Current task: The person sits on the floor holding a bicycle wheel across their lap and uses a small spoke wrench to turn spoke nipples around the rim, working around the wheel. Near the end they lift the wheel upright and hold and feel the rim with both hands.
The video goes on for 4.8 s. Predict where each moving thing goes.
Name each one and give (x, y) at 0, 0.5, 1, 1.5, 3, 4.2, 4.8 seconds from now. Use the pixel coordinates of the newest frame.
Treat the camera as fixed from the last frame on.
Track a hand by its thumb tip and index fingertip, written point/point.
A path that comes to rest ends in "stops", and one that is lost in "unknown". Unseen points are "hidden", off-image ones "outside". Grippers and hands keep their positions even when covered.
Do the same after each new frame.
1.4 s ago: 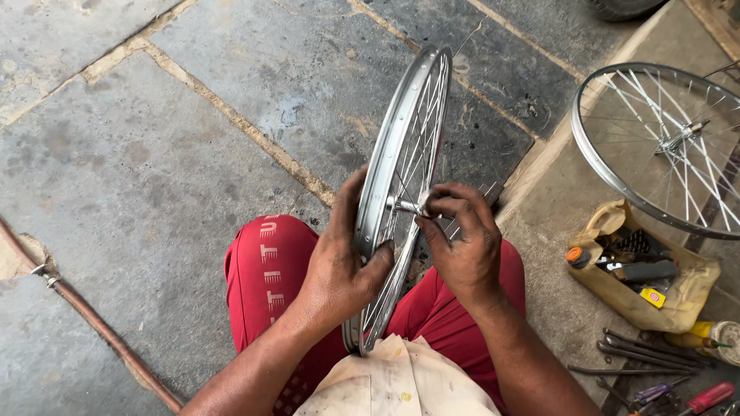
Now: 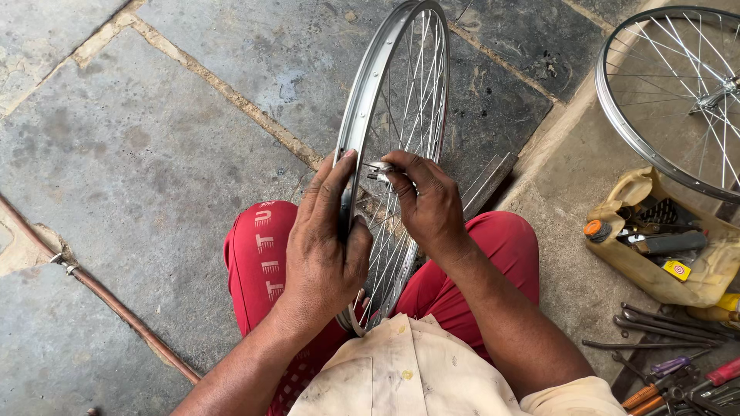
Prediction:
silver spoked bicycle wheel: (391, 173) (388, 177) (390, 176) (384, 178) (403, 174) stops
small metal spoke wrench: (383, 168) (378, 171) hidden hidden (414, 178) (408, 183) (403, 189)
left hand: (349, 223)/(344, 156) (355, 228)/(350, 159) (365, 234)/(360, 184) (367, 237)/(358, 184) (368, 265)/(366, 205) (374, 237)/(344, 158) (372, 249)/(346, 174)
right hand: (388, 173)/(388, 156) (371, 182)/(390, 163) (385, 194)/(395, 177) (378, 193)/(373, 159) (415, 184)/(421, 172) (386, 178)/(393, 155) (387, 197)/(396, 177)

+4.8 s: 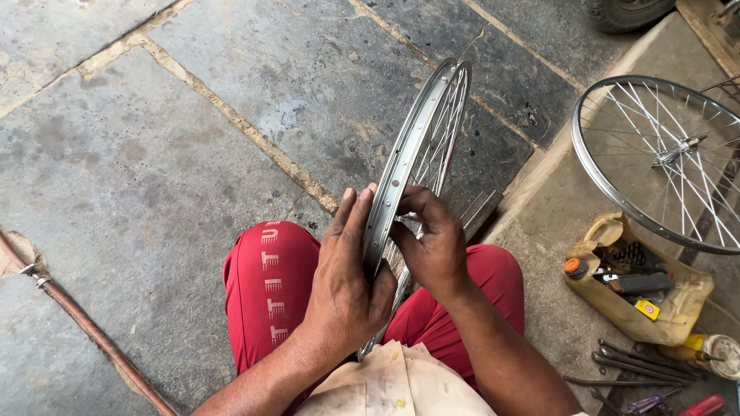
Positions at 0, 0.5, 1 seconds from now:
left hand: (376, 273)/(358, 200) (376, 288)/(388, 222) (380, 285)/(388, 230)
right hand: (390, 224)/(399, 205) (408, 210)/(399, 207) (395, 211)/(399, 196)

